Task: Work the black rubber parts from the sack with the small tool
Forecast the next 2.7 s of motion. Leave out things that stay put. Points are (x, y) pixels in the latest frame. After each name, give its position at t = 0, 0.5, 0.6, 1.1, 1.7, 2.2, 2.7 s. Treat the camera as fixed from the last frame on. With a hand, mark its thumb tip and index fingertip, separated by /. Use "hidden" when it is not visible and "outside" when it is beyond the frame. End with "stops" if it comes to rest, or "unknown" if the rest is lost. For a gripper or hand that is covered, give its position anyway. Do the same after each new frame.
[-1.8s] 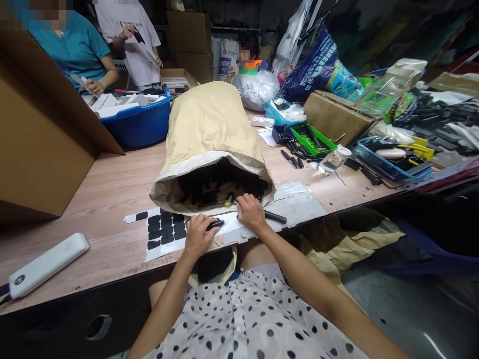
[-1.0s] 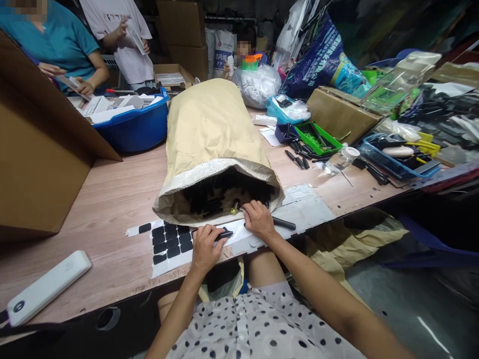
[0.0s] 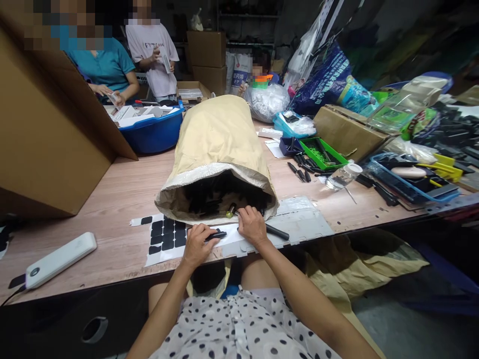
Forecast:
small hammer with yellow tip and black handle: (260, 224) (260, 223) (260, 224) (260, 240) (255, 246) (264, 224) (262, 222)
slim black rubber part: (216, 235) (217, 233) (222, 233) (224, 233) (223, 232) (226, 233) (212, 282)
left hand: (215, 237)/(217, 232) (218, 234)/(221, 229) (222, 234)/(224, 229) (224, 233)/(226, 228) (225, 234)/(227, 229) (225, 233)/(227, 230) (207, 280)/(211, 282)
right hand: (240, 215)/(237, 214) (240, 214)/(239, 211) (242, 214)/(242, 213) (246, 229)/(237, 221) (241, 235)/(231, 230) (246, 214)/(243, 211) (244, 215)/(242, 212)

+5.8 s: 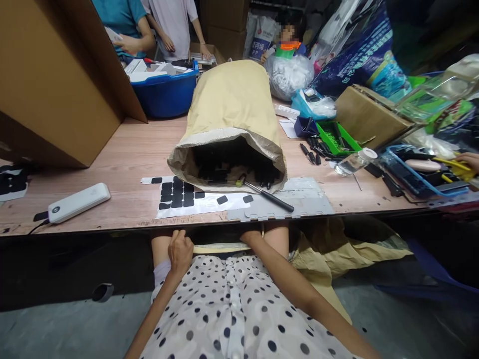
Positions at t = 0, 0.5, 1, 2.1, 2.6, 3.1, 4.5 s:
small hammer with yellow tip and black handle: (267, 195) (267, 195) (267, 195) (263, 207) (260, 216) (254, 218) (261, 200)
slim black rubber part: hidden hidden hidden (225, 200) (224, 199) (224, 200) (223, 234)
left hand: (182, 238)/(189, 240) (185, 242)/(191, 239) (192, 242)/(192, 235) (226, 202)/(227, 199) (226, 201)/(229, 197) (226, 201)/(228, 198) (228, 234)/(230, 231)

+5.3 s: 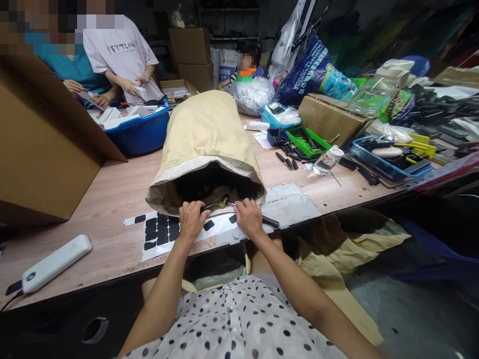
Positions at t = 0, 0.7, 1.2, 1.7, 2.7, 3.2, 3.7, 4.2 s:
small hammer with yellow tip and black handle: (251, 213) (254, 224) (252, 232) (249, 220) (247, 211) stops
slim black rubber part: (204, 208) (214, 221) (215, 221) (215, 221) hidden hidden hidden hidden
left hand: (206, 210)/(205, 209) (217, 222)/(217, 218) (217, 221)/(218, 218) (218, 223)/(217, 219) (212, 269)/(213, 268) (206, 217)/(209, 219) (186, 206)/(184, 204) (213, 223)/(214, 218)
right hand: (235, 207)/(235, 205) (241, 214)/(234, 210) (235, 223)/(228, 218) (234, 212)/(228, 207) (231, 206)/(231, 206) stops

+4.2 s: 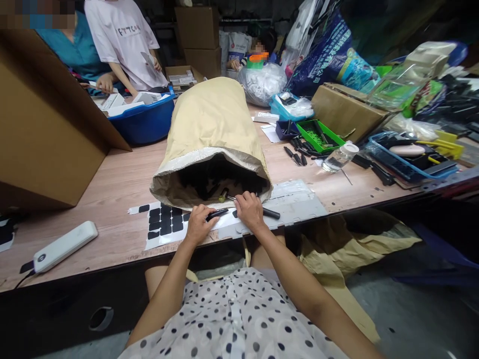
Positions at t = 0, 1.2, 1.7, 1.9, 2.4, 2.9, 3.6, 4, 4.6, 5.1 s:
small hammer with yellow tip and black handle: (251, 206) (250, 217) (253, 203) stops
slim black rubber part: (217, 213) (219, 214) (219, 214) (224, 225) hidden hidden hidden hidden hidden hidden
slim black rubber part: hidden hidden hidden hidden hidden hidden (214, 212) (216, 214) (218, 217) (218, 221)
left hand: (216, 216)/(217, 211) (218, 217)/(219, 214) (219, 216)/(219, 214) (222, 226)/(224, 225) (212, 262)/(213, 264) (223, 216)/(224, 217) (212, 211)/(213, 210) (214, 216)/(215, 213) (215, 220)/(216, 216) (215, 222)/(217, 220)

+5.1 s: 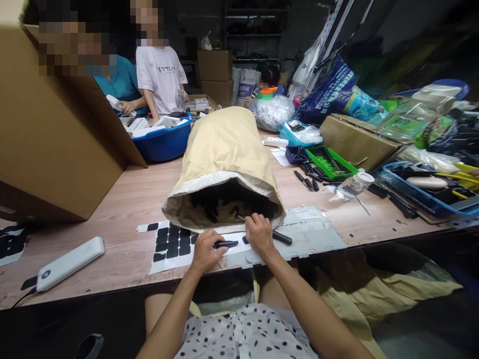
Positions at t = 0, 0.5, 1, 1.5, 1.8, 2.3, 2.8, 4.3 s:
small hammer with yellow tip and black handle: (263, 228) (263, 228) (264, 229) (264, 229) (265, 229) (265, 232) (267, 259) (265, 235)
right hand: (247, 221)/(245, 222) (247, 220)/(245, 221) (247, 221)/(244, 222) (248, 221)/(245, 223) (248, 221)/(245, 223) (250, 221)/(245, 220) (253, 246)/(243, 234) (249, 226)/(242, 219)

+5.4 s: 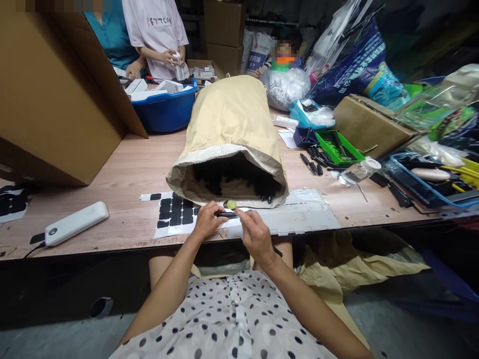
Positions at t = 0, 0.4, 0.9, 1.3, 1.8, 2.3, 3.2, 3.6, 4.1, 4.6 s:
small hammer with yellow tip and black handle: (257, 229) (261, 227) (259, 232) (255, 233) (267, 219) stops
slim black rubber part: (227, 214) (228, 214) (227, 214) (226, 214) (228, 214) (227, 212) (235, 248) hidden hidden hidden
slim black rubber part: hidden hidden hidden hidden hidden hidden hidden hidden (210, 193) (226, 215)
left hand: (225, 217)/(225, 214) (223, 218)/(226, 212) (221, 217)/(225, 212) (222, 217)/(224, 214) (220, 218)/(226, 212) (223, 212)/(225, 212) (226, 247)/(227, 251) (219, 260)/(223, 257) (206, 195)/(210, 192) (224, 216)/(227, 213)
right hand: (243, 221)/(230, 209) (247, 215)/(237, 206) (245, 220)/(235, 211) (242, 221)/(230, 212) (257, 207)/(248, 199) (252, 210)/(244, 203) stops

